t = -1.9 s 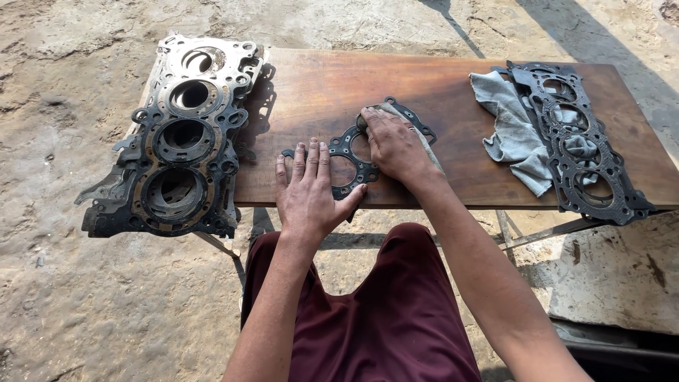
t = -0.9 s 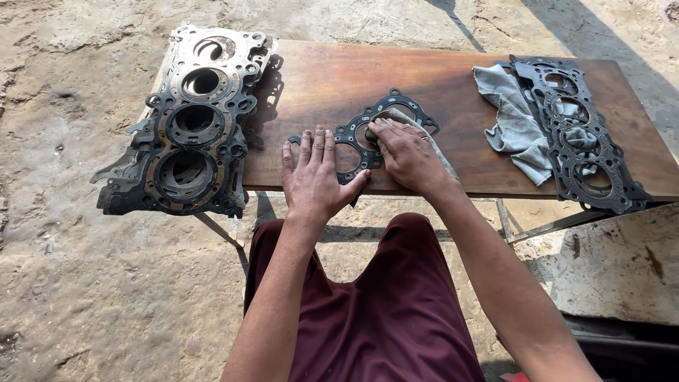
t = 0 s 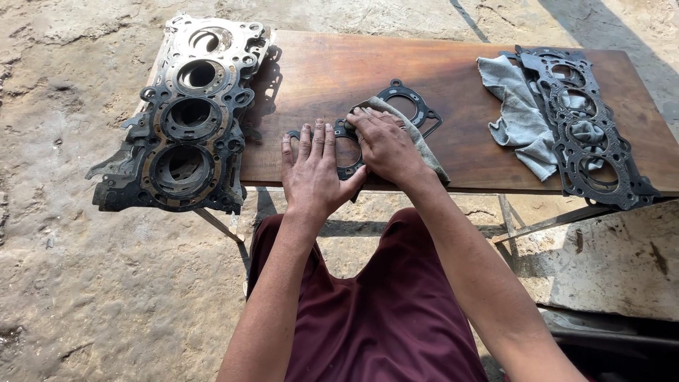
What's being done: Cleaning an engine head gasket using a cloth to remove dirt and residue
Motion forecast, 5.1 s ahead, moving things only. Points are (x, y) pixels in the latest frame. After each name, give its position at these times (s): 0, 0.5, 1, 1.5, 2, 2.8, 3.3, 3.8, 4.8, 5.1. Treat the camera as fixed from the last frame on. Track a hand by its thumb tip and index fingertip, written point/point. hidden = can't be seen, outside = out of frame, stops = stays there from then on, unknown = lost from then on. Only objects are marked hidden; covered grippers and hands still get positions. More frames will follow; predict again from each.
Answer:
dirty grey wiping cloth: (407, 133) (407, 141) (402, 135) (403, 109) (399, 115) (402, 141) (391, 130) (387, 129) (409, 152) (402, 138)
left hand: (367, 171)/(328, 130) (367, 170)/(328, 130) (366, 171)/(328, 129) (367, 169)/(327, 129) (366, 170)/(328, 129) (368, 168)/(329, 129) (368, 173)/(328, 129) (375, 199)/(327, 129) (371, 213)/(329, 131) (379, 202)/(328, 130)
right hand: (357, 132)/(348, 118) (367, 156)/(351, 149) (352, 136)/(339, 129) (371, 116)/(362, 106) (360, 120)/(350, 107) (372, 160)/(356, 149) (355, 145)/(339, 134) (351, 144)/(338, 132) (376, 173)/(364, 157) (370, 155)/(359, 142)

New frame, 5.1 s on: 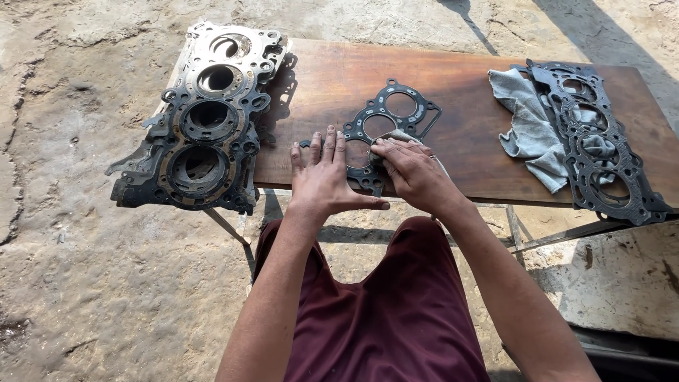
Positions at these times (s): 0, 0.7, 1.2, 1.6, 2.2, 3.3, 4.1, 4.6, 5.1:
black three-bore head gasket: (379, 127) (375, 119) (371, 116) (354, 110) (354, 109) (349, 112) (350, 113) (342, 120) (341, 128)
dirty grey wiping cloth: (414, 145) (418, 151) (417, 149) (411, 132) (416, 132) (425, 137) (437, 159) (437, 139) (443, 140)
left hand: (389, 207)/(341, 136) (391, 190)/(342, 136) (391, 193)/(342, 138) (393, 194)/(343, 141) (358, 137)/(344, 110) (358, 130)/(344, 121) (358, 130)/(344, 128) (367, 146)/(349, 136) (373, 162)/(351, 148)
right hand: (382, 161)/(371, 148) (388, 171)/(374, 156) (384, 168)/(373, 153) (376, 145)/(367, 130) (377, 144)/(366, 129) (387, 150)/(378, 135) (412, 177)/(402, 159) (414, 151)/(406, 137) (447, 103)/(436, 88)

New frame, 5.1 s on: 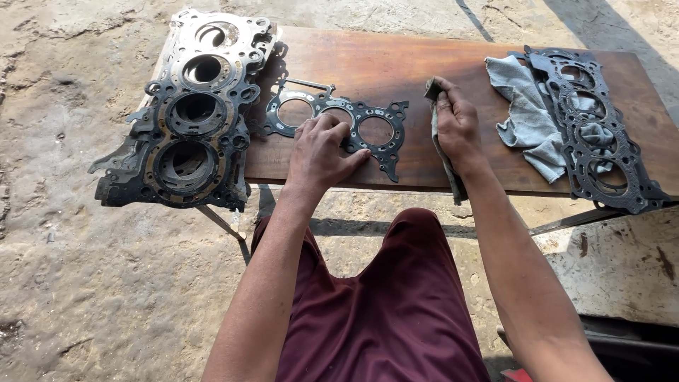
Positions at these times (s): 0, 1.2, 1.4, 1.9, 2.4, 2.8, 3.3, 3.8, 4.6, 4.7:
black three-bore head gasket: (335, 121) (336, 122) (334, 124) (332, 126) (334, 127) (334, 126) (331, 127) (350, 116) (361, 117) (361, 118)
dirty grey wiping cloth: (440, 133) (431, 139) (427, 127) (426, 120) (429, 151) (429, 163) (419, 146) (429, 133) stops
left hand: (368, 156)/(346, 141) (372, 153)/(346, 139) (372, 152)/(346, 140) (372, 146)/(347, 139) (373, 146)/(348, 138) (371, 148)/(348, 140) (361, 132)/(346, 139) (338, 136)/(318, 131) (374, 185)/(347, 147) (374, 185)/(348, 147)
right hand: (444, 94)/(432, 79) (397, 154)/(384, 139) (396, 141)/(383, 125) (391, 130)/(383, 112) (396, 170)/(383, 150) (399, 185)/(386, 166) (389, 164)/(376, 148) (411, 145)/(397, 132) (385, 134)/(376, 116) (379, 138)/(370, 122)

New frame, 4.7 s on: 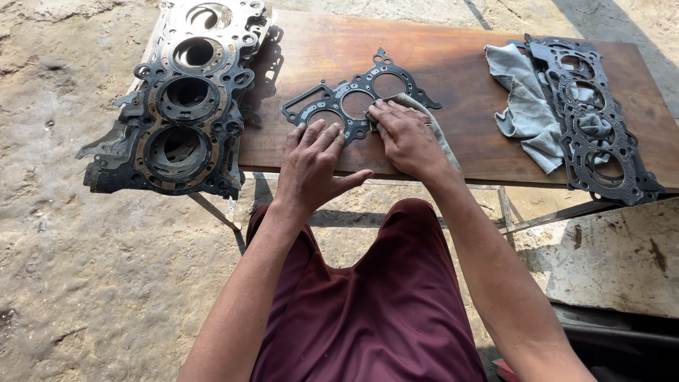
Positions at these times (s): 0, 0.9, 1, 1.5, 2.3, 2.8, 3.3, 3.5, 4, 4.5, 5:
dirty grey wiping cloth: (426, 117) (408, 109) (412, 104) (434, 105) (405, 120) (409, 114) (418, 110) (418, 111) (409, 133) (392, 132) (405, 115)
left hand: (371, 173)/(345, 135) (373, 175)/(342, 135) (372, 175)/(342, 136) (366, 174)/(340, 138) (366, 188)/(348, 151) (369, 180)/(336, 153) (359, 132)/(351, 106) (354, 126)/(353, 106) (354, 119)/(352, 107) (354, 120)/(352, 108) (350, 123)/(350, 105)
right hand: (376, 126)/(367, 109) (379, 123)/(368, 106) (384, 116)/(375, 99) (393, 109)/(388, 92) (367, 134)/(353, 119) (383, 120)/(369, 109) (383, 120)/(369, 106) (380, 120)/(367, 105) (371, 154)/(358, 135) (369, 156)/(358, 136) (363, 132)/(361, 110)

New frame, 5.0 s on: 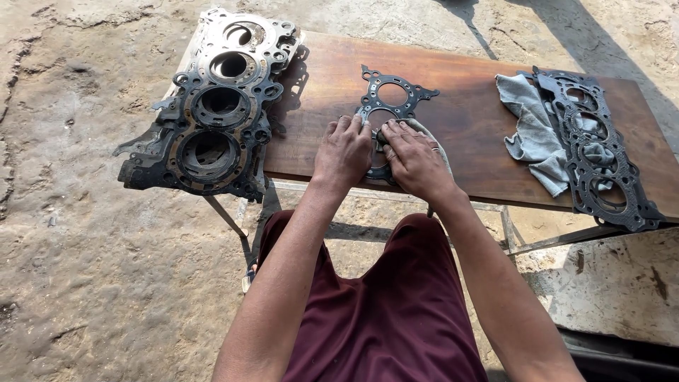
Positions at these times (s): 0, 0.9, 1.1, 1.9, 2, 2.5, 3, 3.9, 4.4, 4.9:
black three-bore head gasket: (381, 122) (383, 123) (384, 123) (384, 122) (385, 121) (384, 122) (385, 118) (386, 121) (409, 124) (451, 144)
dirty grey wiping cloth: (422, 135) (421, 178) (420, 178) (421, 154) (422, 159) (424, 178) (392, 153) (330, 140) (327, 146) (357, 148)
left hand: (369, 140)/(369, 123) (369, 142)/(368, 124) (369, 141)/(368, 124) (369, 142)/(368, 123) (369, 141)/(369, 124) (368, 141)/(368, 125) (396, 152)/(379, 101) (314, 137)/(333, 127) (307, 144)/(322, 124) (347, 138)/(362, 125)
right hand: (382, 149)/(380, 128) (396, 203)/(379, 177) (397, 199)/(382, 168) (376, 173)/(384, 145) (373, 187)/(385, 151) (387, 196)/(388, 179) (423, 103)/(412, 110) (384, 144)/(382, 127) (411, 144)/(397, 122) (428, 223)/(427, 166)

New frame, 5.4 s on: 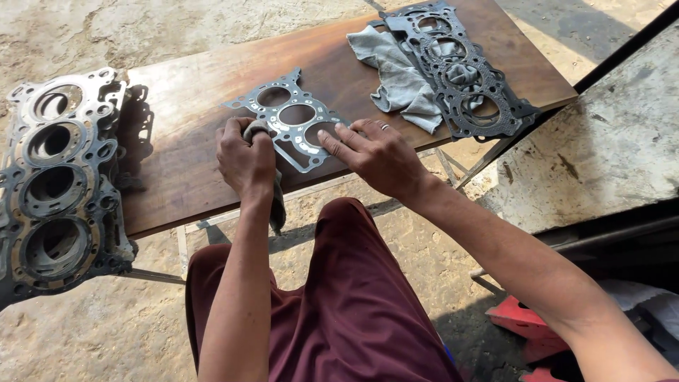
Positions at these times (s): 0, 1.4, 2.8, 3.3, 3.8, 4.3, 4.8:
black three-bore head gasket: (296, 115) (475, 60) (362, 83) stops
dirty grey wiping cloth: (267, 157) (409, 139) (266, 179) (247, 178) (242, 185) (256, 216) (190, 195)
four-bore head gasket with brown rings: (51, 162) (51, 162) (131, 124) (103, 134) (94, 132) (191, 110) (268, 105)
left hand: (257, 137)/(257, 126) (409, 120)/(423, 106) (253, 174)/(243, 155) (242, 165)/(222, 156) (231, 167)/(209, 159) (260, 213)/(245, 217) (167, 187)/(169, 195)
right hand: (343, 147)/(322, 136) (482, 106)/(460, 100) (170, 117)/(180, 109) (137, 123)/(136, 119) (131, 112)/(128, 110) (224, 55)/(219, 60) (301, 85)/(302, 83)

